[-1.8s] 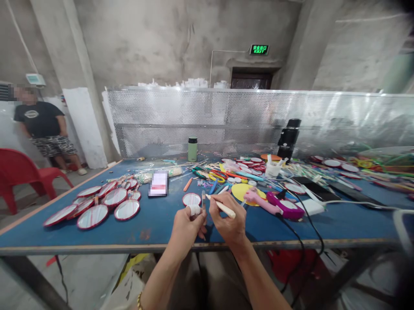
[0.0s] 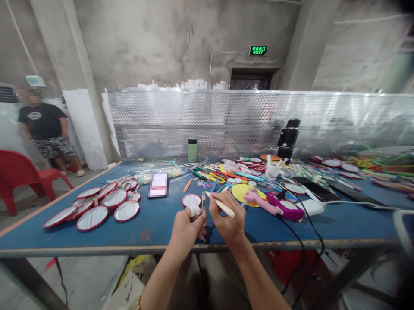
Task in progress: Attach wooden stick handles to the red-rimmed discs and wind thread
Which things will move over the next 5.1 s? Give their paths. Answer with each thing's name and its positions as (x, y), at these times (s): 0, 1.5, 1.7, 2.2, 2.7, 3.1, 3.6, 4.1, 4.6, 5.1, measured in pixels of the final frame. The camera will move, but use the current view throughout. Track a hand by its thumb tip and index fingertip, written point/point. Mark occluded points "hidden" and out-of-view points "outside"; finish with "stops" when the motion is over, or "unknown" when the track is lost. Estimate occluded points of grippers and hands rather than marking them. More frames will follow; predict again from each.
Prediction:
cream pen-shaped tool: (222, 206) (206, 177) (196, 182) (192, 187) stops
flat wooden stick: (204, 211) (205, 212) (202, 212) (202, 213) (205, 216) (203, 215) (201, 213) (201, 207) (211, 203) (208, 206)
left hand: (210, 212)/(206, 221) (208, 217)/(207, 223) (207, 217)/(205, 226) (204, 218)/(204, 225) (207, 224)/(206, 230) (207, 221)/(205, 229) (206, 218)/(203, 228) (207, 210)/(206, 216) (192, 206)/(191, 210) (176, 198)/(177, 199)
right hand: (213, 199)/(208, 199) (203, 177)/(198, 175) (196, 182)/(194, 183) (191, 184)/(192, 186) (204, 205)/(205, 202) (194, 206)/(200, 201) (199, 197)/(200, 195) (207, 217)/(208, 229) (217, 213)/(220, 221) (213, 205)/(218, 211)

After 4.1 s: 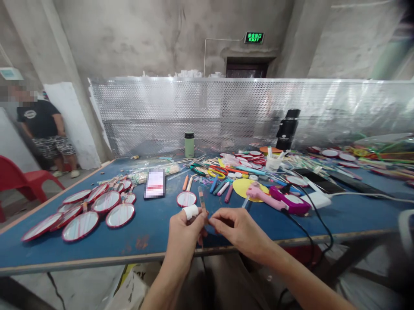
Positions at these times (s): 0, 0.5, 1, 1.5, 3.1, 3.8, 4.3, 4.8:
flat wooden stick: (203, 208) (213, 202) (210, 204) (206, 204) stops
red-rimmed disc: (187, 199) (187, 199) (187, 199) (188, 197) (209, 210) (199, 209) (195, 205) (198, 203)
pink hot glue gun: (263, 196) (263, 196) (263, 196) (263, 196) (263, 196) (261, 194) (271, 188) (247, 195)
left hand: (210, 211)/(209, 217) (193, 207)/(192, 211) (175, 198)/(176, 200) (185, 201)/(181, 195) (193, 226)/(191, 202) (185, 224)/(181, 203) (187, 228)/(186, 202) (190, 228)/(189, 200)
right hand: (210, 219)/(211, 232) (220, 212)/(223, 221) (215, 203)/(221, 209) (206, 207)/(211, 210) (272, 238)/(267, 238) (261, 199)/(261, 197) (271, 192)/(269, 187) (243, 194)/(246, 210)

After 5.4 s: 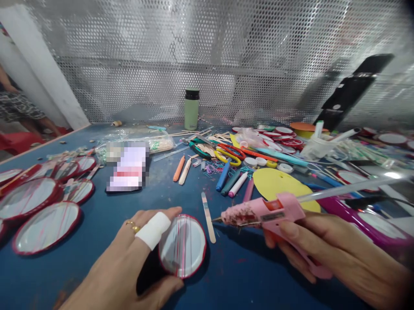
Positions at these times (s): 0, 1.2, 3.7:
pink hot glue gun: (275, 220) (271, 219) (306, 204)
right hand: (271, 222)/(269, 248) (267, 221)/(270, 249) (307, 220)/(303, 202)

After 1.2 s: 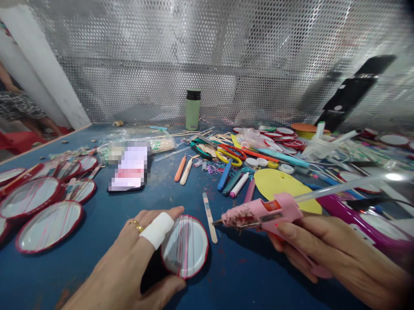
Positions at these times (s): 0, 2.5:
pink hot glue gun: (273, 220) (312, 205)
right hand: (269, 221)/(272, 250) (309, 222)/(305, 203)

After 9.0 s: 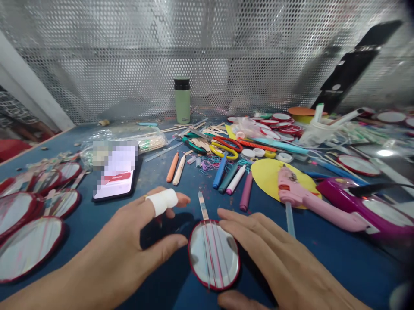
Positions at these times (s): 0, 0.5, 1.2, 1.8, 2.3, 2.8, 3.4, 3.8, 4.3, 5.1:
left hand: (183, 237)/(187, 204) (196, 263)/(201, 226) (193, 257)/(209, 227) (190, 255)/(207, 231) (187, 253)/(208, 230) (189, 254)/(208, 225) stops

